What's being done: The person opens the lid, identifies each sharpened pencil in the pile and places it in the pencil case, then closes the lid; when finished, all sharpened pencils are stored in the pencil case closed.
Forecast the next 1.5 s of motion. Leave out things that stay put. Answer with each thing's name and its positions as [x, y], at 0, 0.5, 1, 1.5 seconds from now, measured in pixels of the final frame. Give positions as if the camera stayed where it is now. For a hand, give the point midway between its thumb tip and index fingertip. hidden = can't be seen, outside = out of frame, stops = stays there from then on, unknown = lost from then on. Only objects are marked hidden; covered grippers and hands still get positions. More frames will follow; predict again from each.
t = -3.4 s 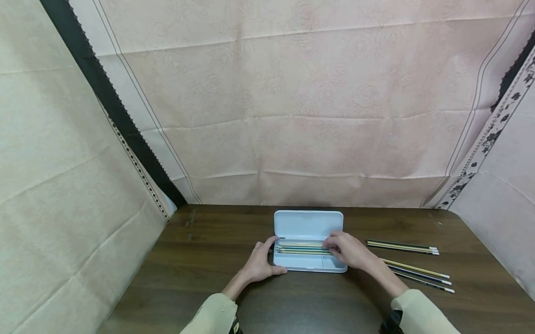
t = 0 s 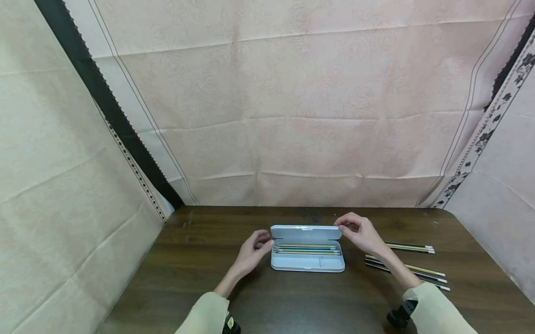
left hand: [269, 237] [273, 226] [276, 233] [276, 243]
right hand: [336, 227] [335, 229] [335, 235] [335, 243]

